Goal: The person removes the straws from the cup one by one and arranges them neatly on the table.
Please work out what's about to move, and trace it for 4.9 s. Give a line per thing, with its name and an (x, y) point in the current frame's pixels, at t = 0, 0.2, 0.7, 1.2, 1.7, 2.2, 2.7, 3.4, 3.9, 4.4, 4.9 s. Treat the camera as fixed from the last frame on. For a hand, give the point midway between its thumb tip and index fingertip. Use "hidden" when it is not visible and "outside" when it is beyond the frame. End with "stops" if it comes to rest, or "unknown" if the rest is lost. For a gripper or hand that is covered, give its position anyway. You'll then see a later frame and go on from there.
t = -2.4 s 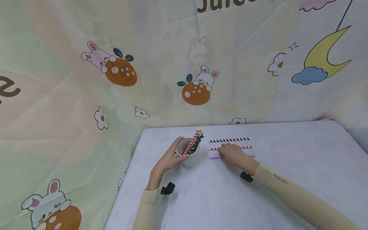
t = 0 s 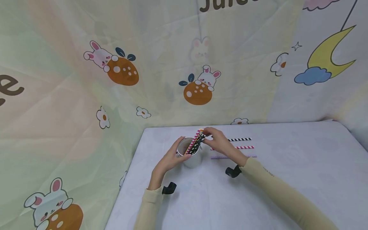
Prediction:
orange and white striped straw: (193, 142) (193, 141) (192, 142) (192, 141) (196, 140) (198, 137) (202, 134) (210, 129) (219, 125) (224, 126) (225, 134)
right hand: (203, 137) (202, 137) (200, 139) (200, 140) (201, 138) (204, 135) (205, 133) (214, 128) (222, 125) (229, 126) (226, 134)

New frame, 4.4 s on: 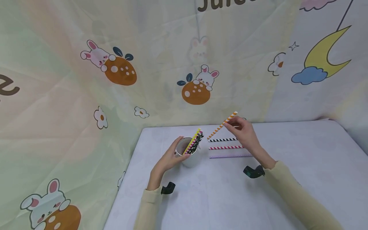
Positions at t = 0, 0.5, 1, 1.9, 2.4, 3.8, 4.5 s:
orange and white striped straw: (222, 126) (223, 134) (226, 143) (232, 162) (235, 165) stops
right hand: (227, 125) (224, 134) (229, 147) (228, 163) (227, 165) (226, 167) (219, 159)

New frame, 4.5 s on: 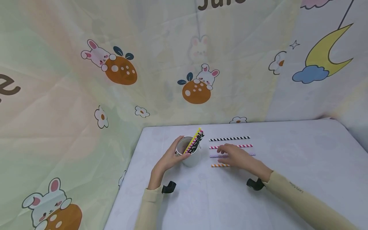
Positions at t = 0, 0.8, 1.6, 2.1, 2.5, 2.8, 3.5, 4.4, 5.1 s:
pink and white striped straw: (194, 141) (194, 141) (194, 141) (194, 142) (194, 142) (194, 142) (194, 139) (199, 133) (202, 129)
right hand: (220, 159) (215, 139) (202, 136) (200, 139) (199, 140) (199, 139) (199, 137) (203, 129) (206, 125)

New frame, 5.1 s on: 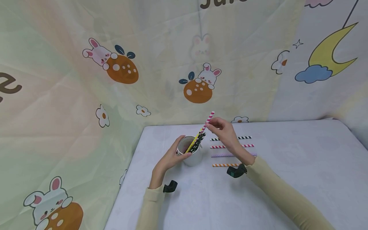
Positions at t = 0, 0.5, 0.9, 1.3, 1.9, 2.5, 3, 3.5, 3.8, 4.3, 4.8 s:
pink and white striped straw: (204, 128) (207, 124) (212, 119) (218, 114) (227, 122) (230, 145) (238, 168) (240, 176) stops
right hand: (208, 125) (212, 120) (218, 115) (225, 110) (228, 120) (233, 149) (232, 169) (231, 177) stops

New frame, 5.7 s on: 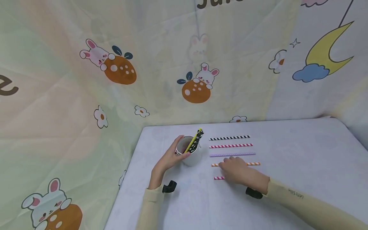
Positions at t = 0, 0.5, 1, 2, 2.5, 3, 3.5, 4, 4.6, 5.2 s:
yellow straw: (193, 141) (193, 141) (193, 141) (193, 140) (193, 140) (193, 140) (195, 137) (198, 131) (207, 121) (218, 116)
right hand: (226, 174) (215, 157) (207, 138) (200, 136) (198, 138) (198, 139) (200, 134) (204, 128) (214, 117) (223, 115)

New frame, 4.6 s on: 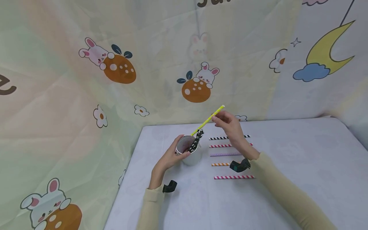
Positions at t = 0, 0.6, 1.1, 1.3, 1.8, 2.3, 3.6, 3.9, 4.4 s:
yellow straw: (208, 121) (218, 116) (228, 118) (229, 123) (243, 165) (245, 187) (243, 190) stops
right hand: (214, 117) (224, 115) (235, 117) (235, 124) (239, 167) (239, 189) (231, 190) stops

